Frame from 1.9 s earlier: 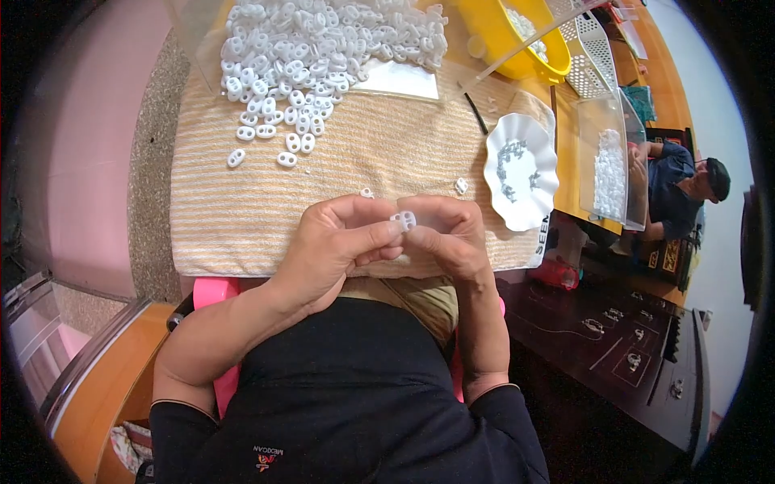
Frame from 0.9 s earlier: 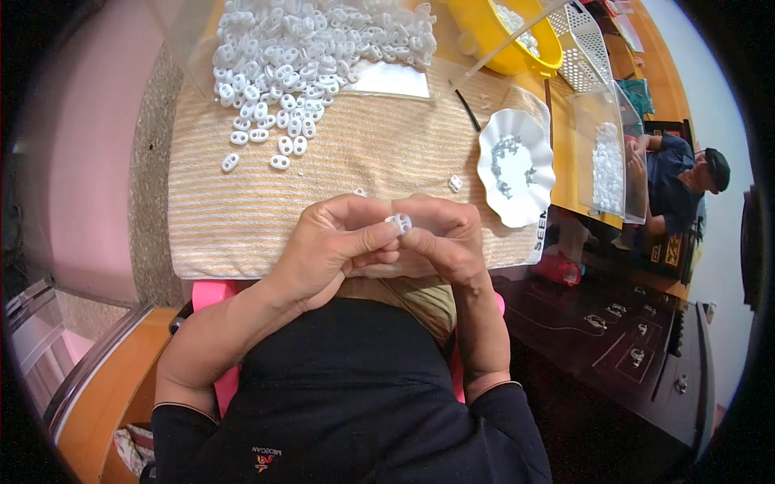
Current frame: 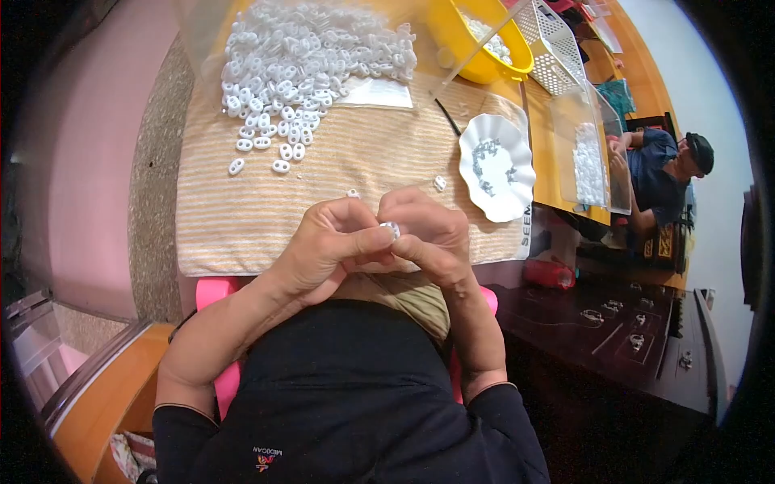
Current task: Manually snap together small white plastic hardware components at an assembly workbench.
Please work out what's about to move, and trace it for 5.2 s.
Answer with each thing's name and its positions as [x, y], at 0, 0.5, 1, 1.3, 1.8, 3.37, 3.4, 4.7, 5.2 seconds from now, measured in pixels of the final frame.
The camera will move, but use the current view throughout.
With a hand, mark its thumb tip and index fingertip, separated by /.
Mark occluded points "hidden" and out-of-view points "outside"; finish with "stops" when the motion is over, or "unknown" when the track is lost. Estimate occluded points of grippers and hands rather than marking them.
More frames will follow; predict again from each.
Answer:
white oval plastic cord lock: [390, 230] [399, 228] [536, 62] hidden hidden hidden hidden hidden hidden
left hand: [383, 232]/[377, 235] [384, 226]/[381, 229] [376, 211]/[374, 213] [376, 210]/[373, 212] [377, 209]/[375, 210] [378, 208]/[377, 209] [377, 207]/[377, 208] [379, 207]/[380, 205] [382, 212]/[382, 209]
right hand: [392, 245]/[385, 219] [398, 235]/[396, 219] [545, 70]/[548, 63] [508, 89]/[507, 80] [402, 108]/[398, 92] [404, 119]/[402, 114] [404, 121]/[402, 114] [393, 221]/[390, 207] [396, 217]/[389, 200]

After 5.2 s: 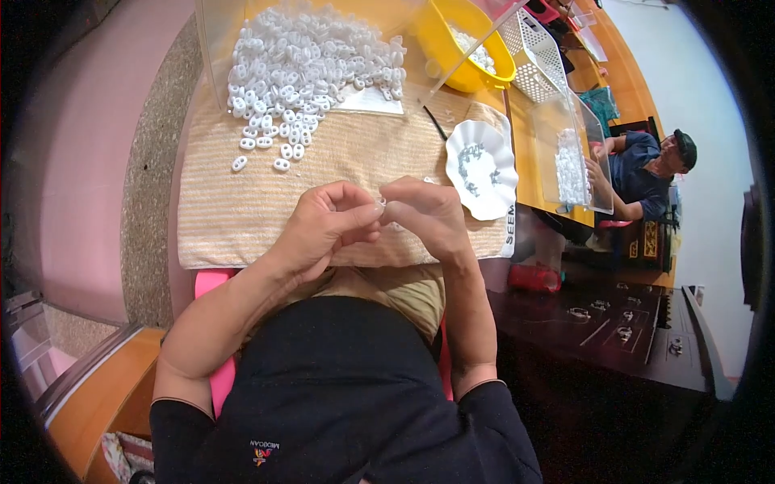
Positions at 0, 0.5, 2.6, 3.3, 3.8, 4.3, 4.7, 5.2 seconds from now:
white oval plastic housing: [429, 180] [429, 180] [387, 108] stops
left hand: [375, 206]/[375, 204] [370, 203]/[377, 188] [365, 203]/[368, 192] stops
right hand: [387, 212]/[380, 197] [412, 205]/[411, 191] [396, 121]/[396, 107] [438, 189]/[434, 184] [427, 191]/[427, 188] [408, 191]/[414, 189] [411, 187]/[411, 177] [397, 124]/[399, 112]

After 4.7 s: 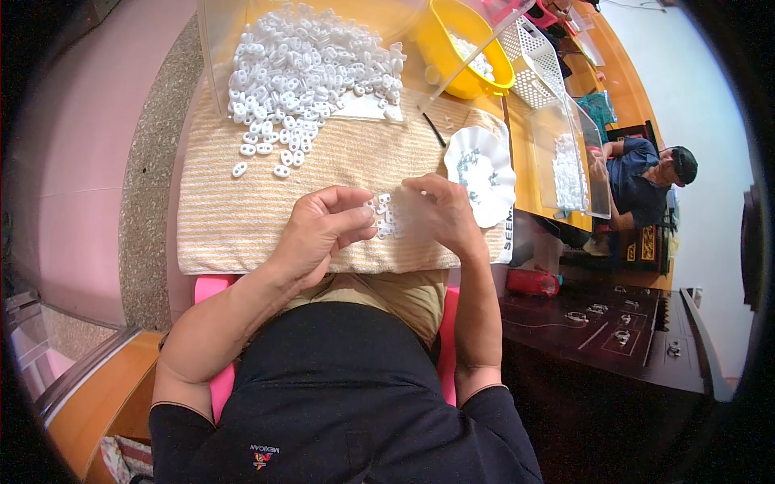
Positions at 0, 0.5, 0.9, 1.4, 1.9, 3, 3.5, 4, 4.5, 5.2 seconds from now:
white oval plastic housing: [394, 114] [394, 114] [388, 115] [392, 140] [396, 165] stops
right hand: [411, 195]/[411, 184] [398, 132]/[400, 119] [398, 127]/[397, 119] [403, 162]/[398, 151] [429, 183]/[428, 173] [482, 195]/[479, 190] [486, 193]/[485, 186] [409, 216]/[404, 211] [387, 216]/[380, 213] [386, 217]/[381, 212]

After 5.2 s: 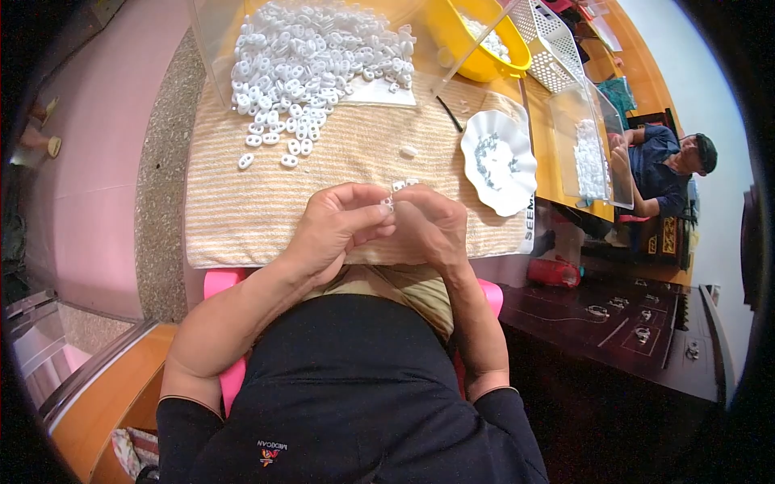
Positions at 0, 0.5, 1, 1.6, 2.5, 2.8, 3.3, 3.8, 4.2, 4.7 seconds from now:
right hand: [400, 205]/[395, 200] [397, 207]/[393, 205] [396, 206]/[395, 208] [400, 206]/[394, 205] [418, 166]/[416, 154] [429, 170]/[424, 152] [414, 167]/[416, 159] [422, 164]/[416, 156] [417, 159]/[411, 155] [420, 166]/[412, 150]

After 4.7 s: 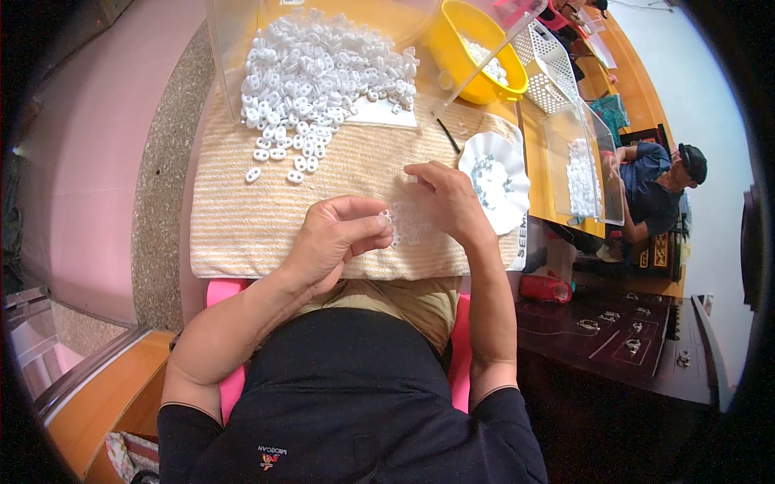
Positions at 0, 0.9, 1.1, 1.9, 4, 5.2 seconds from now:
white oval plastic housing: [412, 179] [407, 204] [408, 204] [407, 205] [400, 217] [394, 223]
right hand: [419, 186]/[412, 170] [407, 217]/[403, 194] [407, 215]/[405, 194] [411, 206]/[406, 191] [401, 229]/[395, 207] [395, 236]/[390, 212]

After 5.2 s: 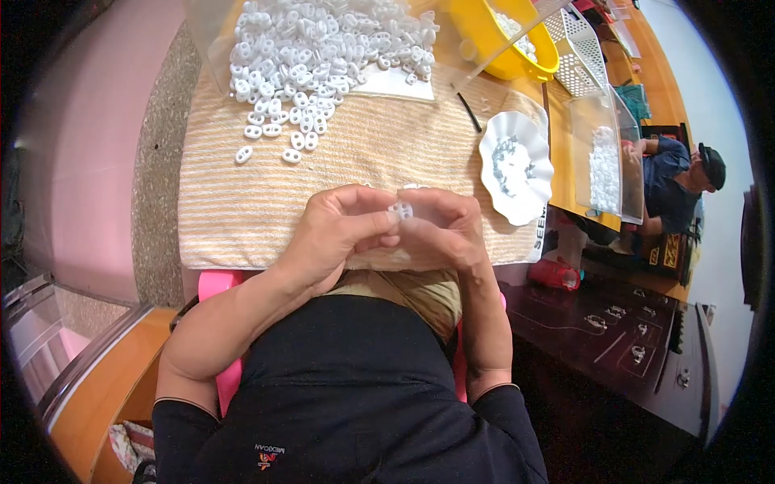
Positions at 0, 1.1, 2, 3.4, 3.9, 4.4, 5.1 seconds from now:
right hand: [405, 225]/[401, 196] [407, 228]/[400, 203] [408, 235]/[403, 206] [555, 118]/[557, 110] [527, 95]/[528, 85] [518, 165]/[521, 156] [512, 177]/[508, 166]

